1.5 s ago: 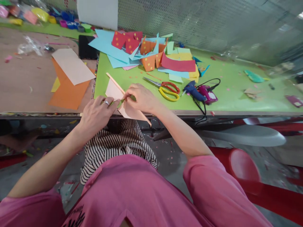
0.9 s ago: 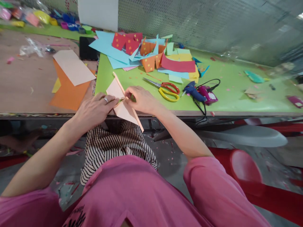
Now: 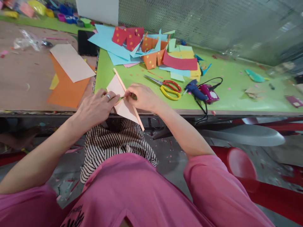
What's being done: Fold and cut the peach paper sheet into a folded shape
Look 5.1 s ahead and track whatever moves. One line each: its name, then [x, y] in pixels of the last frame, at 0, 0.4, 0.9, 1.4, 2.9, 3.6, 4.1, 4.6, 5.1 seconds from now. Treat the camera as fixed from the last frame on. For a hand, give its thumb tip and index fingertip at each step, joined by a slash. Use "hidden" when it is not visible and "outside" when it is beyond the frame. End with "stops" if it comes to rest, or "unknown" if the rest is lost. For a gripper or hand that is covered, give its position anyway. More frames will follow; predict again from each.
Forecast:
folded peach paper: [123, 101] [123, 101] [124, 100] [123, 98] [137, 69] [141, 76] [139, 79] [135, 77] [136, 79]
left hand: [110, 103]/[119, 97] [111, 103]/[120, 98] [100, 102]/[110, 97] [102, 95]/[108, 91] [136, 74]/[125, 78] [140, 88]/[132, 86] [140, 91]/[129, 88] [135, 85]/[128, 85] [136, 92]/[131, 83]
right hand: [130, 98]/[126, 99] [127, 98]/[122, 100] [127, 97]/[122, 100] [131, 101]/[134, 100] unknown

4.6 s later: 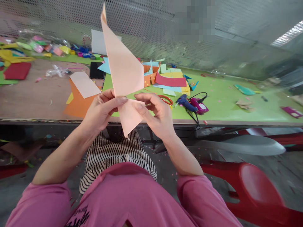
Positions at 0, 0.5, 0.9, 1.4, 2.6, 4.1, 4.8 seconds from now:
folded peach paper: [128, 94] [129, 95] [127, 96] [129, 101] [130, 104] [129, 101] [129, 84]
left hand: [128, 99]/[124, 99] [128, 103]/[126, 98] [134, 103]/[128, 100] [135, 105]/[128, 105] [139, 114]/[131, 112] [137, 108]/[131, 104] [127, 93]/[122, 93]
right hand: [135, 103]/[133, 103] [139, 99]/[141, 104] [137, 100]/[141, 108] [144, 111]/[138, 106] [135, 125]/[137, 116] [139, 103]/[142, 108] [141, 87]/[139, 92]

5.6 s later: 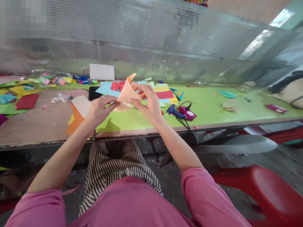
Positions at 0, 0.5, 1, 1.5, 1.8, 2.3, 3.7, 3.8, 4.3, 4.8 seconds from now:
folded peach paper: [126, 98] [124, 123] [123, 121] [123, 121] [123, 121] [123, 120] [123, 121] [123, 121] [123, 120] [122, 117]
left hand: [118, 102]/[120, 103] [114, 128]/[121, 124] [119, 132]/[124, 128] [120, 132]/[124, 128] [120, 133]/[124, 128] [120, 134]/[123, 128] [120, 136]/[122, 127] [120, 136]/[122, 130] stops
right hand: [129, 100]/[129, 88] [128, 136]/[125, 130] [125, 140]/[124, 117] [124, 140]/[123, 121] [124, 120]/[124, 119] [123, 121]/[122, 122] [130, 138]/[126, 129] [128, 137]/[125, 130] [126, 135]/[122, 132] [122, 124]/[125, 127]

